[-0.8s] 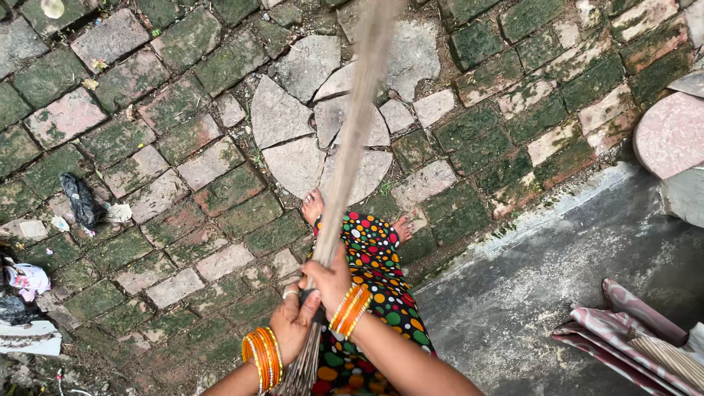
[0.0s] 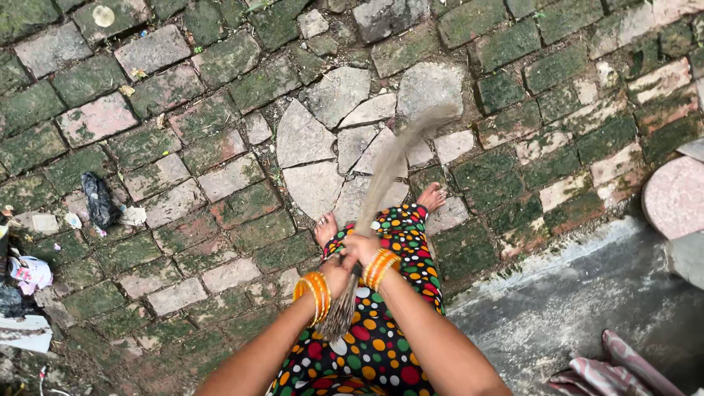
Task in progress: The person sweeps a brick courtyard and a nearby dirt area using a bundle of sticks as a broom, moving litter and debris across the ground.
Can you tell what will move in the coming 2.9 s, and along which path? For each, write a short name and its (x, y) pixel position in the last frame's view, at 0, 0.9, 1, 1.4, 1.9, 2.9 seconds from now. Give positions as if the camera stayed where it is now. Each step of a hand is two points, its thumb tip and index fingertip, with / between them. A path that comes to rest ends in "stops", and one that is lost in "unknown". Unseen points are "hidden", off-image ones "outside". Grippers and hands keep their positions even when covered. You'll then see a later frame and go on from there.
stick bundle broom: (370, 209) (542, 118) (555, 118) (508, 153) (527, 162) (437, 118)
left hand: (355, 253)/(344, 259) (570, 164)/(565, 178) (584, 160)/(574, 175) (563, 199)/(553, 198) (581, 202)/(569, 202) (438, 180)/(435, 172)
right hand: (345, 238)/(347, 237) (551, 159)/(549, 152) (565, 154)/(562, 146) (544, 193)/(533, 174) (562, 196)/(553, 178) (421, 136)/(419, 140)

